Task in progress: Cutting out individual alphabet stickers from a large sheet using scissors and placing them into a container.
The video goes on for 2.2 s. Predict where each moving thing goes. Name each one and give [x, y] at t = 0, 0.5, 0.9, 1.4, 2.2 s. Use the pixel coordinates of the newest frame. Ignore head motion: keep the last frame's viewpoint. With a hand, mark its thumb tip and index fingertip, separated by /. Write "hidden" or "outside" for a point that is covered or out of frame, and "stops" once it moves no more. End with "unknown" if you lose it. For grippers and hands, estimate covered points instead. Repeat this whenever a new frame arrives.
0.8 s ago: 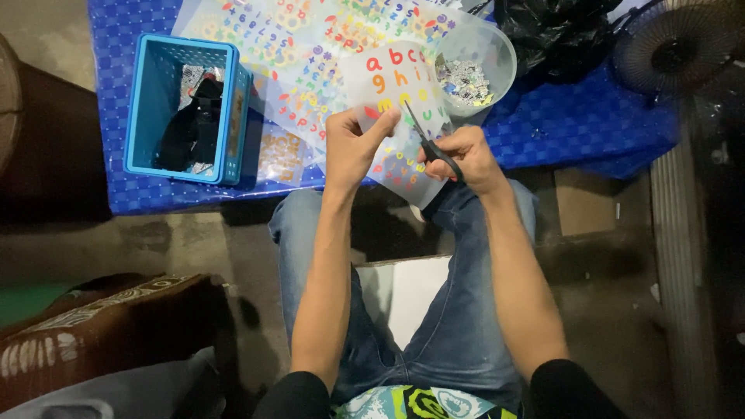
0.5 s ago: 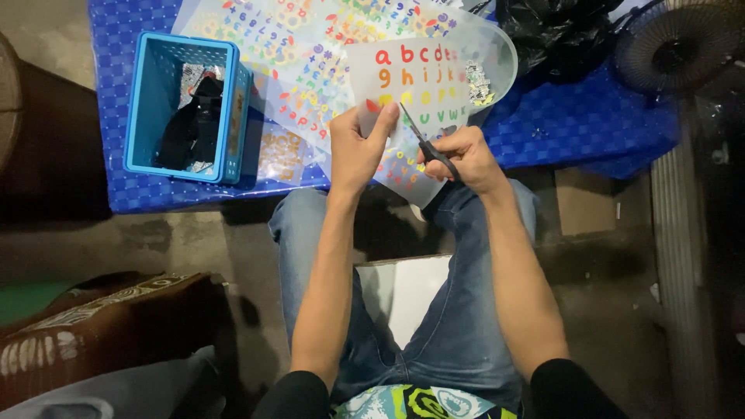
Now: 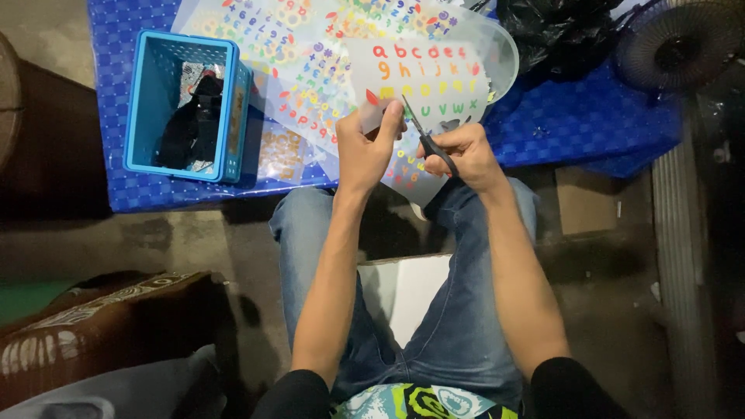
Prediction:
colorful alphabet sticker sheet: [419, 109] [423, 106] [428, 111] [428, 106] [434, 113]
left hand: [399, 101]/[405, 127] [393, 101]/[396, 133] [399, 105]/[391, 141] [394, 102]/[397, 127] [399, 108]/[392, 140]

